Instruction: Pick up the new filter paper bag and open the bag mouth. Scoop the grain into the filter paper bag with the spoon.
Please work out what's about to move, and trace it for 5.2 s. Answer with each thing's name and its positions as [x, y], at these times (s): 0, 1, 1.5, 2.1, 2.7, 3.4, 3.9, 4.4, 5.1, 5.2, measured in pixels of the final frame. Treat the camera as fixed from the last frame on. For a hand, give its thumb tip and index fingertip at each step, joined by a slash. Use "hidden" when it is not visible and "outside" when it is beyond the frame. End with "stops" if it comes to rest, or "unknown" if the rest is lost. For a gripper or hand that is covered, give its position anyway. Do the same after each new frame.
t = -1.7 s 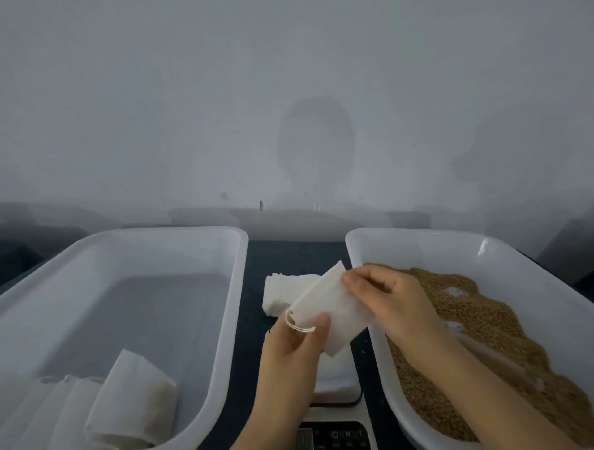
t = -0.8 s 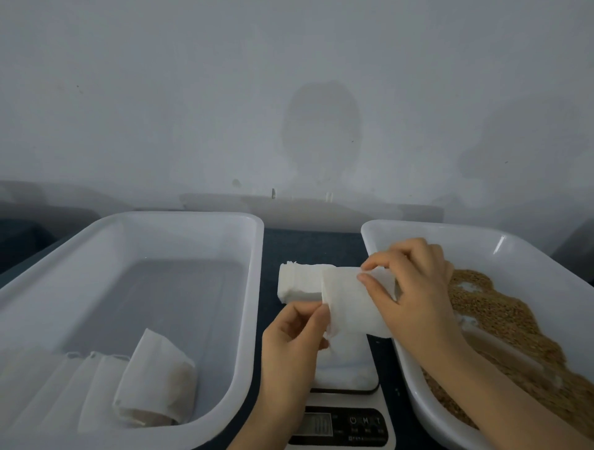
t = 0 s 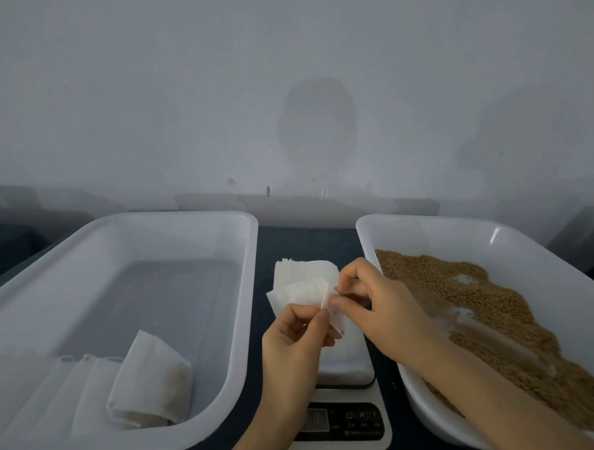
white drawstring filter paper bag: [304, 299] [326, 279] [329, 286] [332, 313] [324, 317] [321, 315] [321, 314] [322, 314] [330, 319] [332, 318]
clear plastic scoop: [459, 320] [459, 320] [459, 320] [459, 320] [459, 320] [508, 340] [519, 365] [521, 353] [447, 311] [436, 309]
left hand: [325, 311]/[335, 316] [307, 295]/[287, 279] [289, 299]/[286, 289] [355, 334]/[323, 281] [352, 334]/[321, 287] [348, 333]/[320, 290] [347, 334]/[318, 290] [347, 335]/[321, 289] [358, 346]/[330, 290] [359, 347]/[331, 291]
right hand: [329, 297]/[342, 294] [344, 275]/[335, 273] [347, 275]/[339, 278] [337, 312]/[324, 305] [438, 284]/[450, 301] [493, 334]/[471, 300] [490, 354]/[467, 323] [494, 339]/[481, 318] [453, 338]/[425, 278] [446, 337]/[418, 275]

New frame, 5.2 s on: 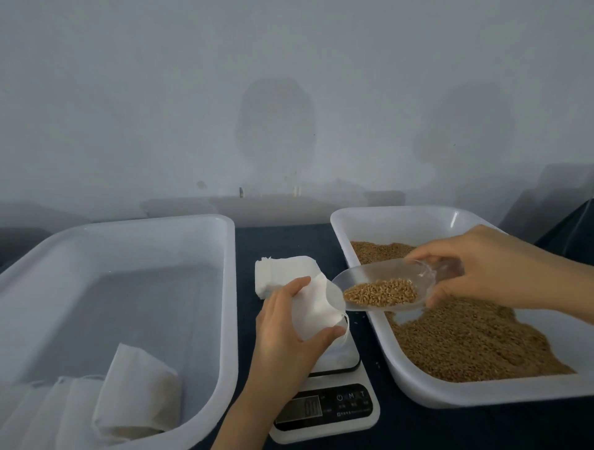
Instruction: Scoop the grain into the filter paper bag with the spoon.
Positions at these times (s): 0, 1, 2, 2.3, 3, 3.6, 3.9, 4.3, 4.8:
clear plastic scoop: [416, 280] [307, 277] [422, 274] [422, 280] [433, 304] [433, 309] stops
left hand: [345, 333]/[314, 283] [344, 320]/[314, 275] [335, 308]/[311, 276] stops
right hand: [421, 312]/[393, 260] [370, 278]/[343, 235] [436, 285]/[437, 251] [438, 275]/[446, 283] [445, 284]/[423, 269] [444, 286]/[421, 273] [441, 290]/[419, 277] [442, 298]/[417, 287] [441, 296]/[420, 291]

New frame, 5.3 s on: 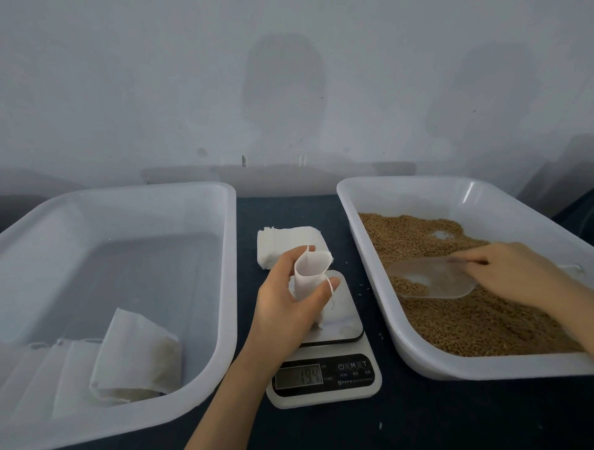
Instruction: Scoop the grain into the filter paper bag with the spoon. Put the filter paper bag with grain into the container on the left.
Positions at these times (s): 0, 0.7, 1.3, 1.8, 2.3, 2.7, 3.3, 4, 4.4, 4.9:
white drawstring filter paper bag: [311, 277] [313, 277] [314, 276] [322, 275] [321, 273] [318, 275] [317, 273] [314, 276] [323, 277] [319, 277]
clear plastic scoop: [455, 276] [453, 269] [427, 229] [390, 217] [378, 210] [379, 185] [442, 269] [457, 275] stops
left hand: [334, 275]/[312, 248] [336, 277]/[314, 246] [337, 274]/[316, 240] [340, 275]/[318, 238] [337, 273]/[320, 242] [332, 271]/[316, 239] [333, 271]/[315, 238] [328, 279]/[314, 238] [307, 263]/[312, 265] [299, 265]/[307, 264]
right hand: [460, 260]/[438, 256] [459, 260]/[446, 258] [425, 205]/[416, 221] [390, 180]/[385, 205] [374, 172]/[386, 200] [392, 149]/[394, 151] [453, 264]/[450, 272] [310, 280]/[312, 272] [338, 252]/[326, 248] [338, 258]/[324, 234]

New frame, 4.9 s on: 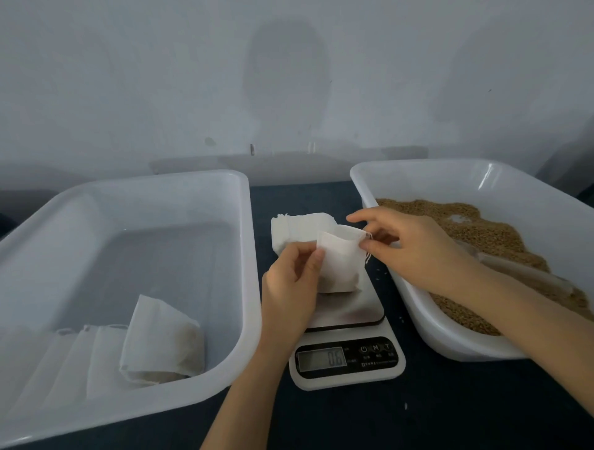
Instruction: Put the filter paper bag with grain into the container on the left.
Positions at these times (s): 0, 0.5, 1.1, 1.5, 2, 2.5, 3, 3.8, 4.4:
white drawstring filter paper bag: [340, 261] [345, 260] [344, 260] [343, 260] [344, 266] [356, 268] [373, 278] [193, 342] [199, 314]
left hand: [319, 249]/[327, 248] [316, 249]/[323, 247] [329, 257]/[319, 244] [339, 271]/[330, 249] [330, 261]/[325, 258] [352, 260]/[337, 228] [342, 238]/[339, 253] [165, 323]/[178, 316] [298, 206]/[299, 211]
right hand: [358, 241]/[343, 217] [363, 243]/[347, 219] [365, 244]/[347, 219] [357, 253]/[344, 217] [338, 255]/[347, 252] [350, 252]/[351, 256] [349, 258]/[352, 260] [363, 267]/[357, 262] [370, 257]/[360, 266]

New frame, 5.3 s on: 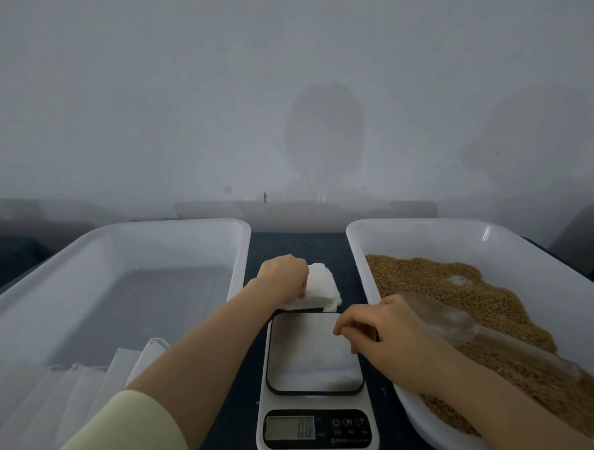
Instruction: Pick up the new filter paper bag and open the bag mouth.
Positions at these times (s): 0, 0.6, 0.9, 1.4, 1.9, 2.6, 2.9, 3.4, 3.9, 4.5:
white drawstring filter paper bag: hidden [339, 230] [316, 293] [331, 320] [331, 317] [285, 307] [300, 304] [293, 298] [312, 296] [316, 320]
left hand: [299, 283]/[293, 286] [326, 253]/[330, 262] [311, 303]/[313, 313] [288, 297]/[320, 298] [317, 325]/[327, 322] [309, 317]/[322, 319] [303, 319]/[314, 328] [313, 327]/[315, 332] [295, 308]/[277, 293] [351, 348]/[300, 280]
right hand: [338, 323]/[329, 330] [343, 313]/[330, 320] [340, 267]/[334, 253] [344, 296]/[316, 273] [330, 288]/[322, 282] [306, 306]/[299, 308] [314, 302]/[310, 300] [321, 305]/[313, 315] [326, 286]/[322, 289] [331, 311]/[325, 321]

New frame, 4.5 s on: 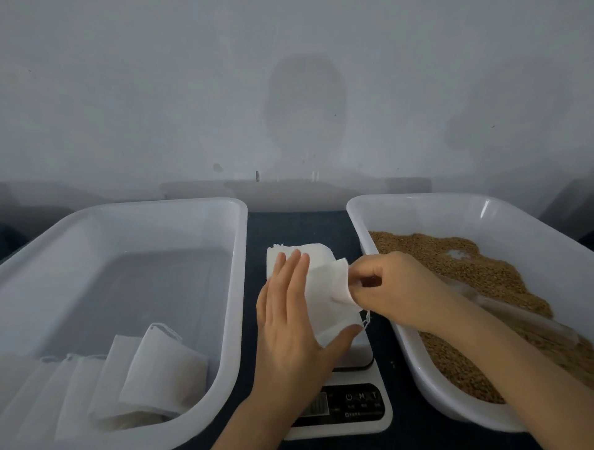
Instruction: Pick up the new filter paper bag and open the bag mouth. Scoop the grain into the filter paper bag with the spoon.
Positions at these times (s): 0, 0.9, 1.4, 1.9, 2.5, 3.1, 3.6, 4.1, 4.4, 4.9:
white drawstring filter paper bag: [328, 297] [324, 305] [318, 301] [317, 302] [318, 302] [320, 299] [326, 302] [336, 308] stops
clear plastic scoop: [478, 301] [478, 301] [465, 299] [472, 306] [465, 305] [468, 296] [437, 268] [418, 268] [401, 260] [375, 258]
left hand: [364, 323]/[310, 256] [348, 324]/[323, 280] [342, 318]/[318, 275] [339, 318]/[317, 277] [339, 321]/[318, 277] [344, 325]/[317, 271] [352, 325]/[326, 269] [366, 337]/[341, 277] [366, 331]/[335, 273] [359, 323]/[331, 280]
right hand: [344, 287]/[338, 297] [431, 249]/[425, 256] [458, 306]/[453, 288] [474, 303]/[436, 278] [464, 293]/[441, 286] [463, 280]/[447, 285] [431, 244]/[413, 258] [411, 235]/[396, 251] [403, 230]/[400, 248] [393, 223]/[394, 236]

